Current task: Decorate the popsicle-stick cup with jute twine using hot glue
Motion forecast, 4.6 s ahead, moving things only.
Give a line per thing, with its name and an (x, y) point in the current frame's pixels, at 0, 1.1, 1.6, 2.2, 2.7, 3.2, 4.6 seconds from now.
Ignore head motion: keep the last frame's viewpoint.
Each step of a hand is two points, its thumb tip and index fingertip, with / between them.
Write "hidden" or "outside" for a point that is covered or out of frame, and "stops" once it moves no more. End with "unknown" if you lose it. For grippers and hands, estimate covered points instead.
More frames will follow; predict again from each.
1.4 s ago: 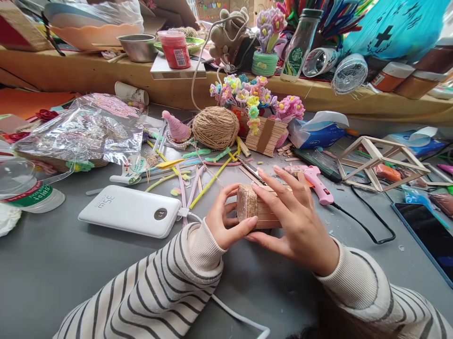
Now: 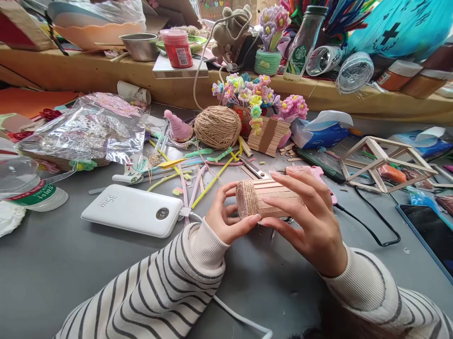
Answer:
popsicle-stick cup with jute twine trim: (268, 200) (270, 197) (269, 197) (264, 187) (228, 166) (240, 171) (268, 153)
left hand: (261, 216)/(240, 184) (260, 218)/(239, 183) (259, 220)/(238, 183) (246, 205)/(230, 179) (194, 172)/(236, 180) (209, 170)/(253, 194) (239, 152)/(261, 153)
right hand: (264, 217)/(267, 203) (272, 212)/(270, 211) (271, 215)/(268, 220) (269, 237)/(266, 247) (305, 224)/(297, 227) (291, 199)/(287, 177) (275, 184)/(276, 159)

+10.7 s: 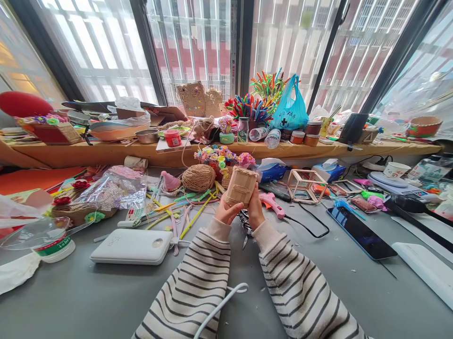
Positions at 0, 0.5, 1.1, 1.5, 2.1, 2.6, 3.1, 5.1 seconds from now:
popsicle-stick cup with jute twine trim: (241, 187) (226, 180) (222, 178) (217, 180) (229, 181) (235, 180) (236, 181) (221, 177)
left hand: (242, 204)/(237, 185) (227, 194)/(223, 180) (207, 187)/(226, 183) (206, 188)/(227, 187) (231, 196)/(224, 181) (229, 193)/(227, 186) unknown
right hand: (257, 181)/(241, 179) (260, 182)/(242, 184) (258, 185)/(242, 192) (258, 185)/(241, 193) (234, 199)/(235, 189) (240, 195)/(240, 188) (240, 196)/(241, 187) unknown

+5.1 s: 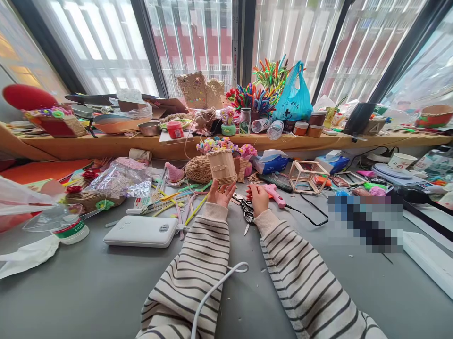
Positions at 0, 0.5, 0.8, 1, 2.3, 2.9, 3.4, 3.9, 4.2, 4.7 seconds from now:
popsicle-stick cup with jute twine trim: (223, 168) (232, 169) (233, 169) (231, 169) hidden (234, 173) (238, 174) (234, 172) (221, 170) (222, 175)
left hand: (215, 178)/(222, 177) (224, 181)/(223, 173) (227, 181)/(226, 175) (222, 181)/(224, 175) unknown

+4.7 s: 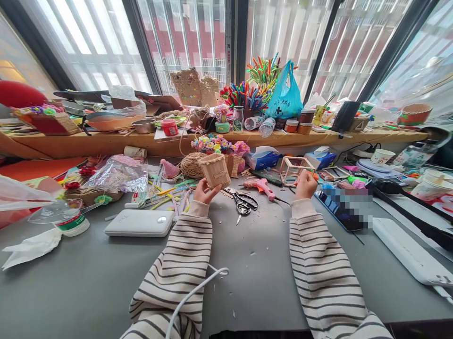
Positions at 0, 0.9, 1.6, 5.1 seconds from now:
popsicle-stick cup with jute twine trim: (215, 170) (223, 193) (212, 185) (219, 201)
left hand: (220, 185)/(212, 181) (223, 202)/(218, 184) (218, 192)/(210, 179) (212, 177)/(214, 176)
right hand: (295, 169)/(298, 166) (295, 179)/(298, 177) unknown

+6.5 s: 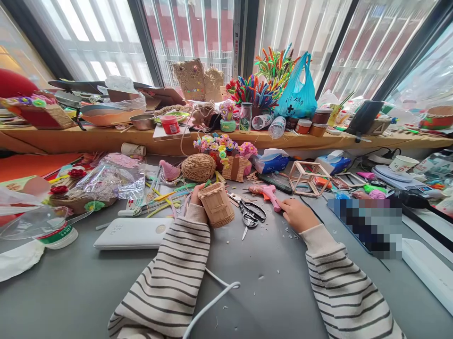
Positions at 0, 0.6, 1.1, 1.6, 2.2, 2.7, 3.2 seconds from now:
popsicle-stick cup with jute twine trim: (217, 204) (203, 196) (225, 206) (225, 204) stops
left hand: (205, 185)/(221, 185) (192, 185)/(204, 180) (219, 183)/(224, 187) (231, 223)/(216, 187) (209, 215)/(204, 201) (185, 201)/(184, 200) (178, 166)/(179, 164)
right hand: (285, 210)/(275, 202) (276, 211)/(276, 198) (255, 219)/(255, 203) (258, 219)/(254, 209) (257, 220)/(253, 213) (258, 221)/(252, 217) (258, 220)/(253, 218)

